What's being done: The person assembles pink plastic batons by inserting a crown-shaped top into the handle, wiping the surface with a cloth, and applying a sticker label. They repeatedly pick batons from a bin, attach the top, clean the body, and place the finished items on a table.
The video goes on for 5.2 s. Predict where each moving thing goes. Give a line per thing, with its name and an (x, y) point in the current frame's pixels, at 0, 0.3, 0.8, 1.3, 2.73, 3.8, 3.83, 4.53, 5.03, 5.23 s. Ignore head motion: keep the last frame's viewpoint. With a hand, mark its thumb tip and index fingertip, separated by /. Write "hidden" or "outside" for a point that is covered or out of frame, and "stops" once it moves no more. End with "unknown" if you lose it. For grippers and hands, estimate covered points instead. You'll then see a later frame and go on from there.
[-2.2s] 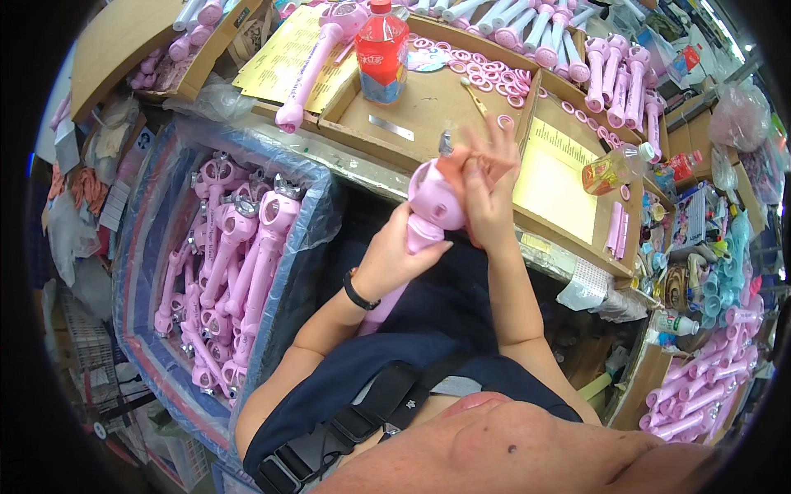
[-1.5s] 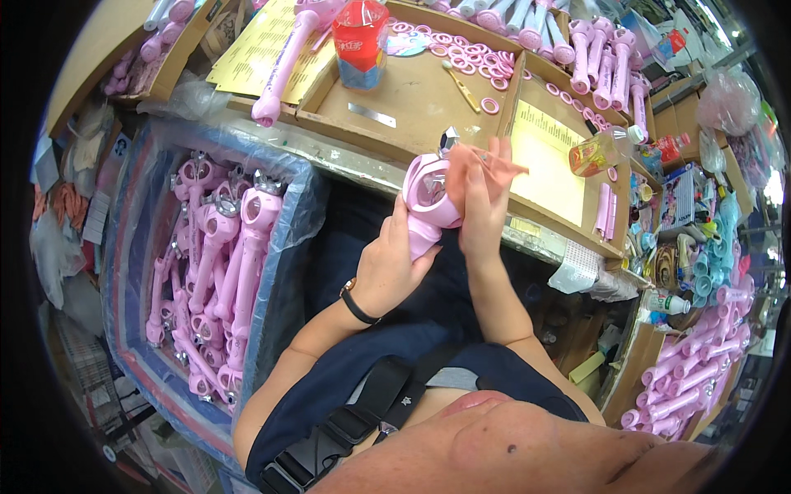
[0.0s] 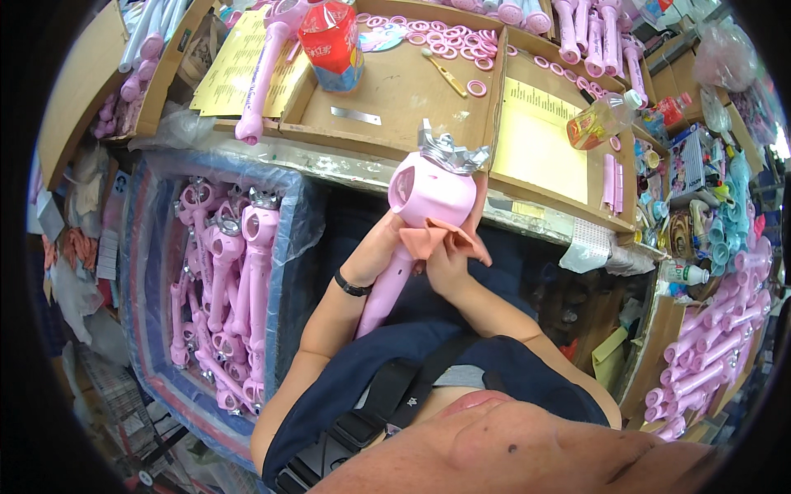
pink toy baton with silver crown: (413, 242) (416, 258) (426, 263) (418, 243) (336, 206) (384, 195) (385, 195) (395, 198) stops
salmon-orange cloth: (450, 237) (486, 186) (501, 217) (460, 213) (459, 126) stops
left hand: (396, 213)/(426, 202) (398, 224)/(441, 230) (419, 258)/(417, 206) (439, 254)/(382, 188) (301, 183)/(333, 161) (316, 187)/(380, 141) (317, 184)/(379, 138) (411, 213)/(397, 177) (358, 159)/(338, 124) (360, 165)/(336, 127)
right hand: (415, 225)/(481, 171) (484, 169)/(439, 140) (498, 176)/(444, 142) (444, 208)/(448, 156) (409, 200)/(420, 170) (436, 296)/(411, 290) (435, 296)/(411, 289) (416, 284)/(406, 260) (439, 283)/(415, 266) (452, 282)/(417, 272)

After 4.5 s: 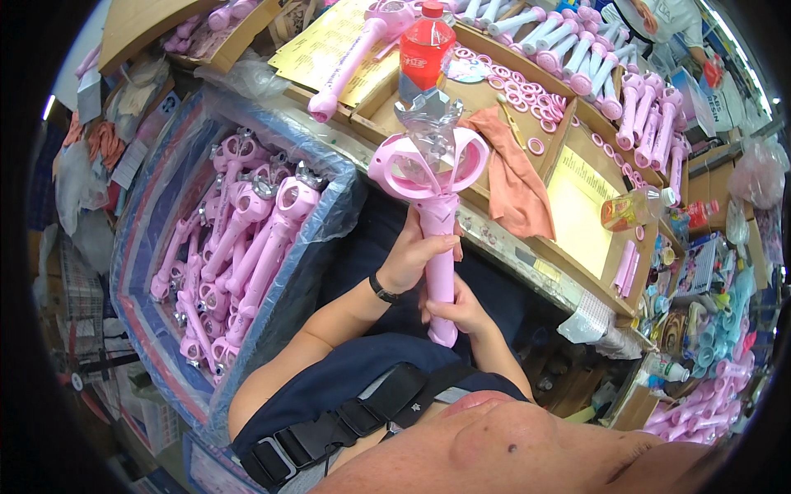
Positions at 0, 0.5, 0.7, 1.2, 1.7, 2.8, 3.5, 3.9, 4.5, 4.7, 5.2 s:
pink toy baton with silver crown: (438, 220) (448, 219) (446, 221) (441, 217) (434, 220) (365, 229) (412, 214) (419, 211) (405, 218) (413, 221) (414, 242)
salmon-orange cloth: (513, 175) (513, 175) (513, 175) (513, 175) (513, 175) (506, 145) (503, 159) stops
small thin screwdriver: hidden hidden hidden hidden hidden hidden hidden (590, 271) (471, 238) (477, 247) (472, 273)
left hand: (451, 237)/(447, 202) (423, 172)/(411, 135) (424, 179)/(408, 137) (406, 170)/(389, 138) (413, 178)/(393, 151) (318, 195)/(376, 191) (389, 173)/(422, 185) (400, 163)/(435, 179) (406, 187)/(412, 174) (423, 208)/(418, 172) (439, 255)/(416, 191)
right hand: (428, 305)/(424, 280) (452, 310)/(432, 288) (463, 312)/(433, 294) (439, 288)/(457, 256) (429, 296)/(449, 263) (480, 185)/(484, 182) (549, 233)/(552, 255) (576, 265)/(580, 260) (471, 252)/(483, 242) (475, 260)/(487, 251) (481, 286)/(473, 282)

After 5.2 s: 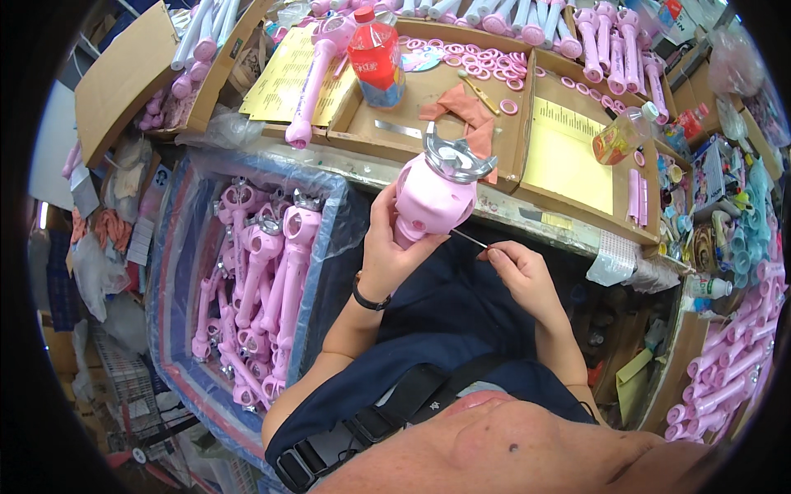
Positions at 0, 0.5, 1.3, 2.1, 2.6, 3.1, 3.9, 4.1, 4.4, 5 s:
pink toy baton with silver crown: (414, 230) (419, 244) (456, 233) (516, 143) (491, 152) (439, 140) (465, 151) (457, 155) (446, 138) (417, 164)
small thin screwdriver: (480, 243) (484, 251) (566, 226) (539, 240) (525, 241) (488, 228) (572, 165) (571, 171) (560, 171) (560, 171)
left hand: (441, 234)/(401, 182) (451, 242)/(413, 198) (488, 233)/(461, 182) (534, 134)/(542, 125) (507, 155)/(501, 124) (440, 137)/(427, 107) (437, 101)/(442, 84) (429, 105)/(429, 90) (398, 92)/(420, 83) (370, 136)/(414, 123)
right hand: (491, 253)/(484, 252) (494, 262)/(495, 254) (557, 239)/(560, 240) (499, 253)/(528, 238) (475, 255)/(505, 241) (441, 247)/(467, 228) (563, 187)/(569, 183) (573, 183)/(584, 179) (510, 235)/(516, 207) (490, 220)/(490, 210)

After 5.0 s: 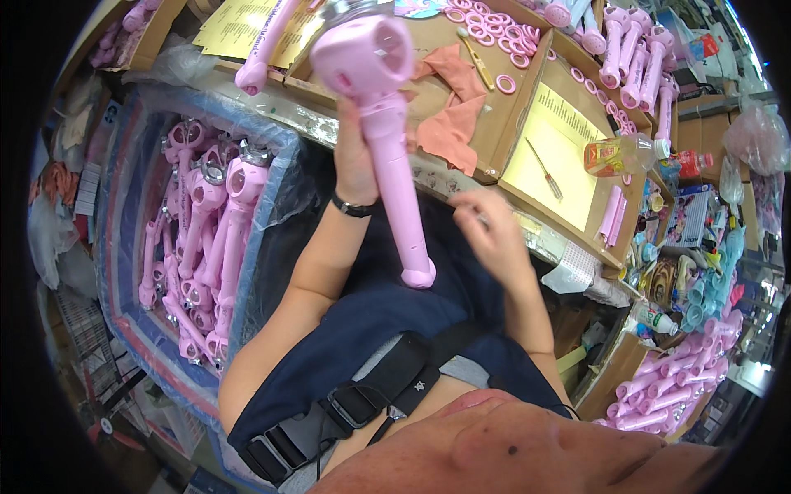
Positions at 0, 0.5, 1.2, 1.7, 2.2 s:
pink toy baton with silver crown: (386, 138) (329, 152) (374, 153) (375, 154) (356, 154)
salmon-orange cloth: (457, 109) (456, 114) (412, 151) (386, 199) (453, 118)
left hand: (334, 97)/(392, 85) (279, 121)/(334, 104) (331, 107)/(383, 105) (332, 107)/(384, 108) (303, 111)/(355, 101)
right hand: (457, 215)/(459, 202) (454, 57)/(456, 57) (392, 198)/(392, 187) (382, 193)/(389, 186) (480, 26)/(489, 18)

